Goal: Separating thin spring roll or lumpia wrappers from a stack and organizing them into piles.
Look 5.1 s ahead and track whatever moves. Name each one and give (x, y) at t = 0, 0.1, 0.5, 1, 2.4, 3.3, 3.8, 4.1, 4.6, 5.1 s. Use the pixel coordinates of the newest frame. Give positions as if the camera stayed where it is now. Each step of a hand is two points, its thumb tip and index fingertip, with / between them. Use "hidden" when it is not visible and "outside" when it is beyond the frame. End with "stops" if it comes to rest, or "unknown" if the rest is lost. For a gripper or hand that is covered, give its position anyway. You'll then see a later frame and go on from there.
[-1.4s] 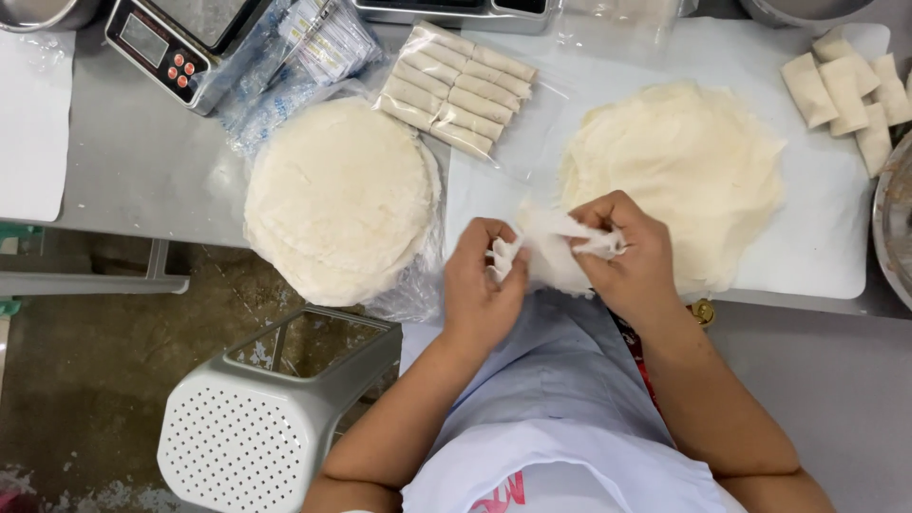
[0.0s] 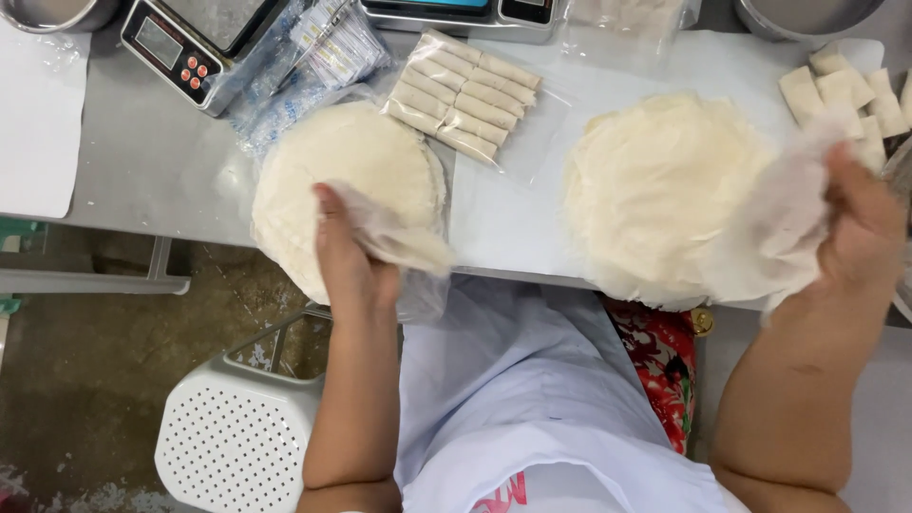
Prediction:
thin translucent spring roll wrapper: (777, 221) (756, 202) (664, 198) hidden hidden hidden hidden hidden hidden hidden
thin translucent spring roll wrapper: (392, 235) (422, 238) (560, 287) (653, 188) stops
small stack of round wrappers: (346, 192) (346, 192) (346, 192) (346, 192) (520, 218) (509, 198) (512, 210) (511, 215) (515, 222) (512, 232)
left hand: (321, 190)/(344, 178) (375, 193)/(386, 181) (566, 284)/(554, 236) (395, 239)/(391, 192) (429, 261)/(448, 243) (458, 245)/(423, 213) (456, 268)/(448, 250) (459, 266)/(448, 241) (456, 266)/(449, 231) (456, 255)/(453, 211)
right hand: (866, 148)/(827, 156) (826, 173)/(816, 97) (707, 206)/(723, 148) (732, 150)/(783, 105) (568, 255)/(621, 149) (471, 235)/(474, 218) (464, 237)/(468, 233) (477, 231)/(487, 232) (474, 235)/(493, 246) (484, 233)/(477, 232)

